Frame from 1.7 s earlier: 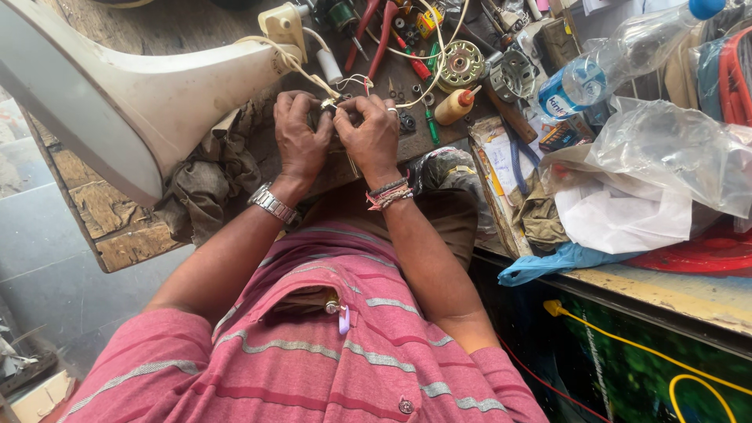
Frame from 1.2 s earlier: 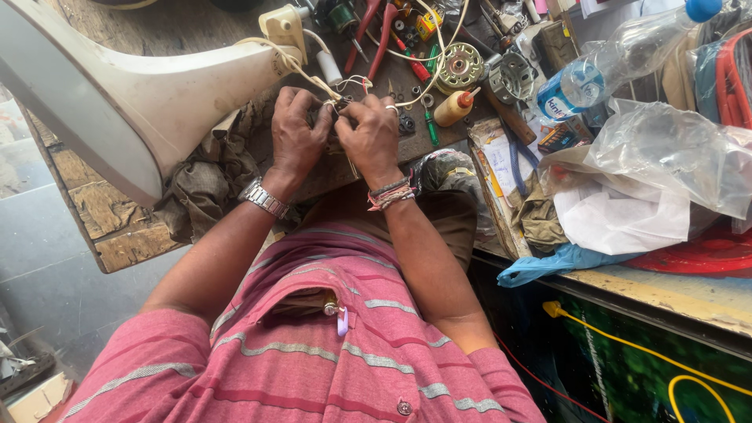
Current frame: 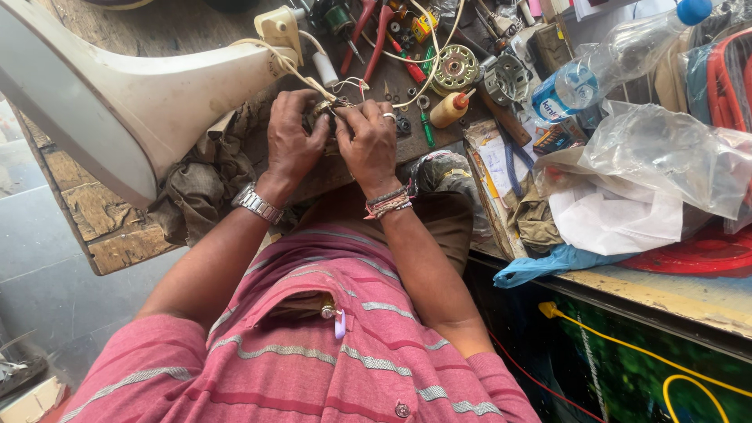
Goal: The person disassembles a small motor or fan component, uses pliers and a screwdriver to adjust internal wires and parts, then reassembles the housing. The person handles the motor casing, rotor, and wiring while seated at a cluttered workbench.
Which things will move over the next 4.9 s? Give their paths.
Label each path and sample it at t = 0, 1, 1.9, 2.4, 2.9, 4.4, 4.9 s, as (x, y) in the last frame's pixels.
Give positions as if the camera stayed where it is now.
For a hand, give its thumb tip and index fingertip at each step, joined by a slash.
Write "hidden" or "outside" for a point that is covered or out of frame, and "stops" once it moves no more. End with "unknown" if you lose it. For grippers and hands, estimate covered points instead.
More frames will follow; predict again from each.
red-handled pliers: (370, 26) (370, 26) (370, 26) (370, 26) (370, 26) (421, 58) (403, 167)
left hand: (324, 115)/(315, 99) (334, 111)/(329, 113) (316, 111)/(311, 100) (323, 116)/(314, 107) (323, 112)/(314, 104) (383, 92)/(377, 69) (375, 190)/(380, 176)
right hand: (337, 119)/(339, 109) (336, 113)/(342, 107) (408, 191)/(410, 184) (407, 194)/(406, 189) (406, 194)/(406, 189) (447, 179)/(474, 140) (382, 192)/(386, 164)

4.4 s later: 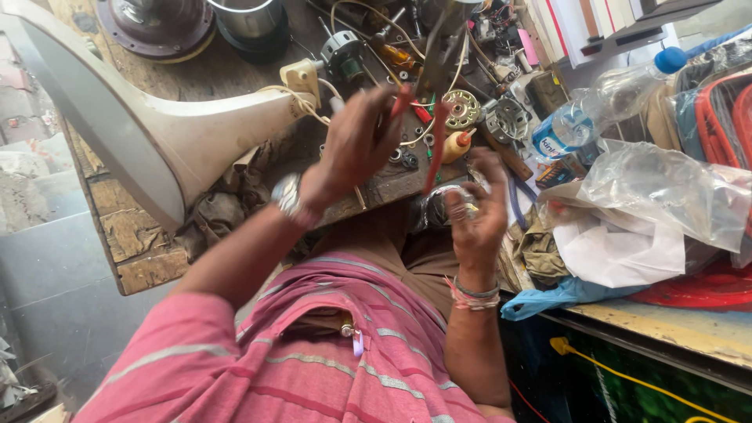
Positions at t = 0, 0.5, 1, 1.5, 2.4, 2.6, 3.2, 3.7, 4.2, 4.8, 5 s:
red-handled pliers: (430, 88) (412, 186) (413, 185) (409, 169) (372, 141) (373, 141) (384, 154) (415, 216) stops
cream power cord: (301, 102) (301, 102) (301, 102) (306, 89) (303, 85) (302, 84) (295, 83) (292, 91) (292, 93) (306, 100) (306, 100)
left hand: (395, 117)/(391, 96) (384, 206)/(390, 193) (343, 133)/(345, 119) (347, 127)/(345, 121) (340, 122)/(340, 113) (339, 119)/(340, 113) (327, 117)/(321, 118) (328, 124)/(316, 126) (324, 128)/(319, 129) (282, 121)/(282, 121) (328, 134)/(324, 128)
right hand: (451, 195)/(477, 162) (391, 208)/(395, 184) (414, 222)/(423, 209) (434, 202)/(421, 177) (398, 156)/(389, 147) (398, 156)/(396, 152) (414, 187)/(405, 163) (412, 247)/(416, 219) (409, 246)/(410, 223) stops

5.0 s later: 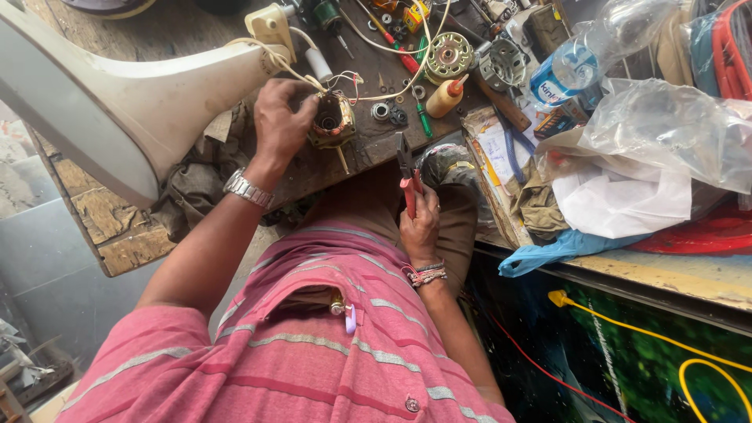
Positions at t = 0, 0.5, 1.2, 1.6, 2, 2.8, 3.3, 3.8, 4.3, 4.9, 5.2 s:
left hand: (311, 96)/(307, 89) (324, 90)/(322, 88) (317, 102)/(317, 89) (318, 100)/(310, 88) (323, 103)/(320, 100) (327, 99)/(322, 92) (322, 89)/(315, 86) (324, 93)/(317, 86) (325, 89)/(318, 83) (317, 79)/(313, 76) (316, 75)/(311, 77)

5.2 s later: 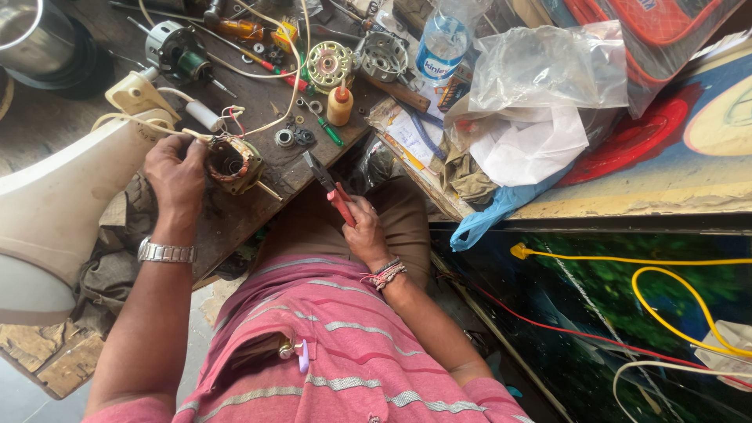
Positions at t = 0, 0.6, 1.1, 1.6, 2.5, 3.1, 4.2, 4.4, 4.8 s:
red-handled pliers: (333, 192) (333, 192) (330, 191) (330, 193) (297, 166) (339, 185) (391, 126) stops
open motor stator with copper windings: (233, 163) (235, 164) (231, 165) (233, 169) (232, 169) (232, 169) (223, 177) (223, 177) (229, 172)
left hand: (202, 138)/(200, 141) (214, 151)/(200, 144) (209, 151)/(196, 147) (214, 154)/(203, 154) (210, 153)/(206, 152) (210, 168)/(203, 161) (195, 190)/(160, 172) (200, 180)/(176, 167) (256, 201)/(191, 150)
right hand: (350, 222)/(335, 197) (350, 220)/(335, 196) (349, 223)/(331, 197) (351, 224)/(336, 204) (332, 192)/(308, 165) (343, 220)/(335, 193) (367, 180)/(363, 162) (328, 212)/(320, 197) (350, 199)/(345, 186)

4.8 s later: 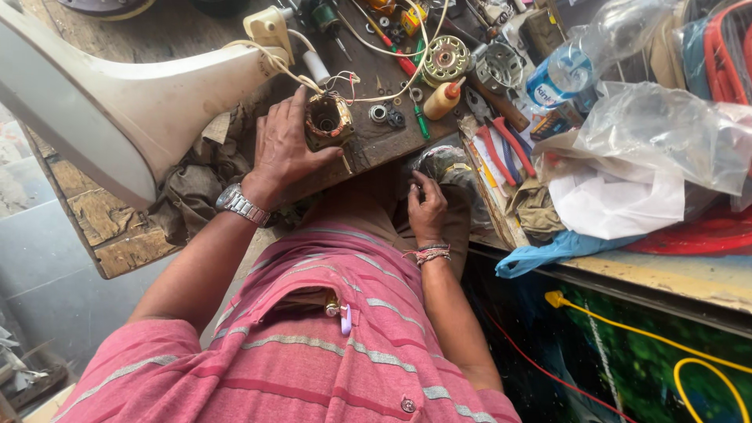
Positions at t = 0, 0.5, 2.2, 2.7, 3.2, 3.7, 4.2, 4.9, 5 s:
white cylindrical capacitor with leads: (316, 67) (316, 67) (316, 67) (316, 67) (321, 70) (409, 82) (380, 69) stops
cream power cord: (278, 63) (278, 63) hidden (268, 31) (274, 61) (285, 57) (289, 27) (313, 32) (313, 32)
right hand: (415, 187)/(416, 173) (414, 186)/(412, 176) (411, 184)/(408, 174) (352, 83)/(368, 65) (337, 85)/(341, 69) (372, 98)/(377, 84) (378, 117)/(387, 92) (464, 71)/(467, 38) (456, 74)/(454, 36)

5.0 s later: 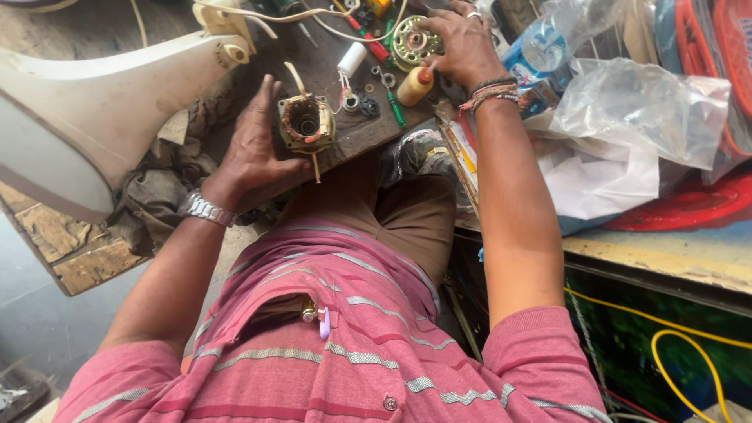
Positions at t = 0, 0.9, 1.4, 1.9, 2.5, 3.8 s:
round brass perforated motor cover: (416, 41) (444, 26) (308, 144) (316, 133) (385, 134) (356, 146)
left hand: (304, 168)/(265, 78) (313, 165)/(261, 103) (279, 128)/(286, 107) (319, 164)/(317, 133) (263, 112)/(260, 107) (279, 109)/(274, 96)
right hand: (426, 64)/(421, 23) (426, 59)/outside (330, 169)/(313, 104) (308, 169)/(343, 109) (359, 151)/(415, 114) (341, 167)/(382, 123)

